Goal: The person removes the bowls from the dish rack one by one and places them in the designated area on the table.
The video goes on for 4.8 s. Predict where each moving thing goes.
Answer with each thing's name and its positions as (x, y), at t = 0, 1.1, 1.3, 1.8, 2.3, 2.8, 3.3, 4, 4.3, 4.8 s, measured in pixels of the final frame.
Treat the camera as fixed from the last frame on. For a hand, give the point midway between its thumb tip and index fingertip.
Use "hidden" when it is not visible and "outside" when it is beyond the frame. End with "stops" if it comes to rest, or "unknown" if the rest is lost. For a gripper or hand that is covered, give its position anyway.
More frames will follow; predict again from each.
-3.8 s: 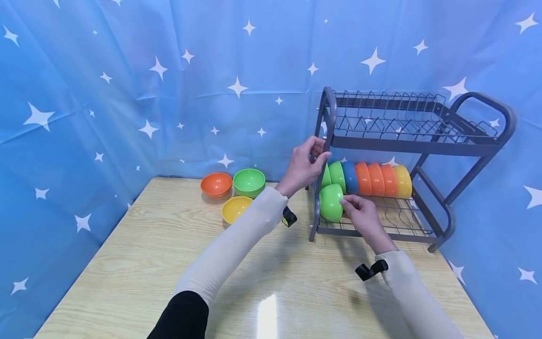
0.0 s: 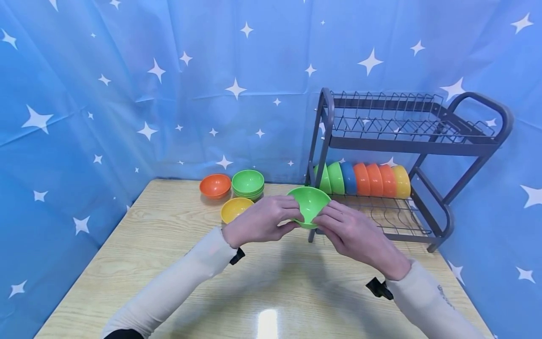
green plastic bowl: (309, 205) (286, 186) (278, 181) (261, 172) (255, 169) (254, 174) (255, 176) (255, 177) (250, 178) (250, 178)
left hand: (309, 226) (284, 204) (279, 198) (264, 186) (259, 182) (257, 187) (258, 191) (262, 191) (270, 186) (286, 181)
right hand: (321, 226) (329, 183) (331, 176) (330, 161) stops

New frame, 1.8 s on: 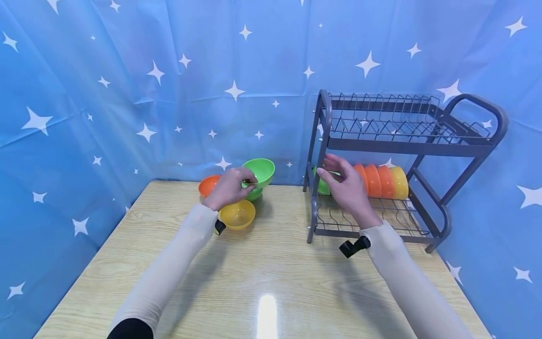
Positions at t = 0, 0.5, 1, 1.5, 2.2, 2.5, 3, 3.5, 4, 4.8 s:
green plastic bowl: (259, 172) (254, 170) (252, 175) (253, 177) (254, 177) (249, 179) stops
left hand: (262, 187) (258, 183) (256, 188) (257, 192) (261, 192) (268, 187) (285, 182) (303, 174) (325, 158) (332, 149)
right hand: (328, 162) (329, 159) (328, 159) (328, 160) (328, 159) (328, 160) (328, 160) (330, 164) (333, 170) (333, 174)

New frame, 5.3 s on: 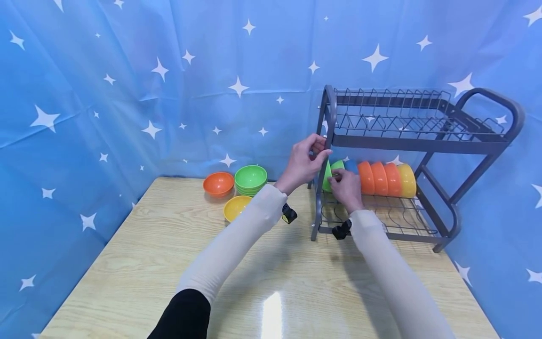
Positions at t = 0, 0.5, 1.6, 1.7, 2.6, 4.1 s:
green plastic bowl: (327, 177) (329, 177) (333, 174) (334, 174) (337, 172) (346, 184)
right hand: (338, 174) (340, 175) (349, 173) (350, 174) (353, 173) (373, 190)

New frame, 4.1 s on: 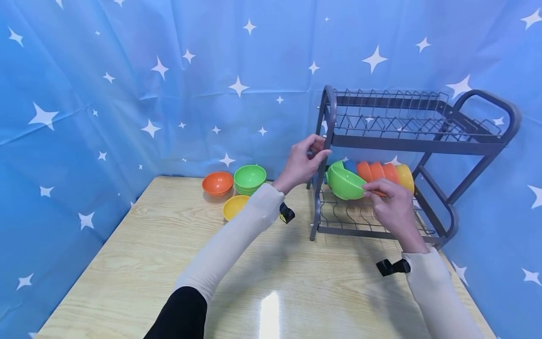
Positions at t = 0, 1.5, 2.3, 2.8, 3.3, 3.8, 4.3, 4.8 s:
green plastic bowl: (346, 184) (323, 201) (304, 199) (286, 186) (273, 172) (258, 165) (255, 169) (256, 174)
left hand: (337, 148) (320, 218) (300, 220) (286, 206) (270, 189) (259, 180) (258, 181) (260, 186)
right hand: (372, 190) (347, 215) (327, 214) (331, 181) (335, 159) (330, 153) stops

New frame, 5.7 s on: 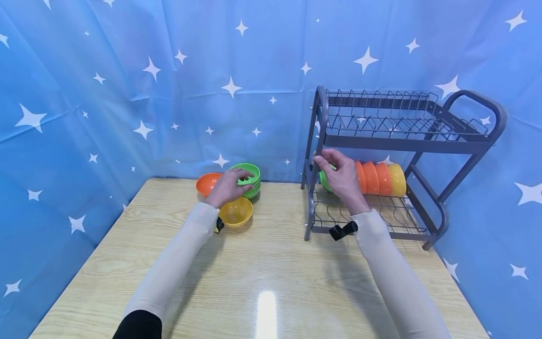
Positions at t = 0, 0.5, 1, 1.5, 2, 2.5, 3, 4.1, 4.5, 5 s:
left hand: (260, 183) (274, 176) (294, 168) (316, 157) (330, 149) stops
right hand: (322, 155) (322, 155) (324, 156) (335, 158) (340, 166) (343, 169) (344, 172) (343, 174) (344, 172) (349, 172)

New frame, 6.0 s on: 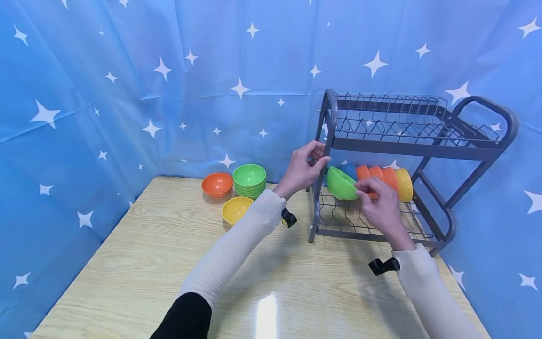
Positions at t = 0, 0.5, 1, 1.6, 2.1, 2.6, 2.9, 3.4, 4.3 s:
green plastic bowl: (341, 185) (349, 190) (347, 194) (325, 203) (315, 207) (305, 204) (293, 194) (273, 176) (253, 164)
left hand: (336, 154) (337, 154) (327, 165) (321, 208) (310, 224) (300, 218) (289, 210) (272, 192) (256, 178)
right hand: (363, 190) (371, 197) (372, 204) (350, 215) (341, 217) (327, 215) (327, 196) (335, 164) (334, 155)

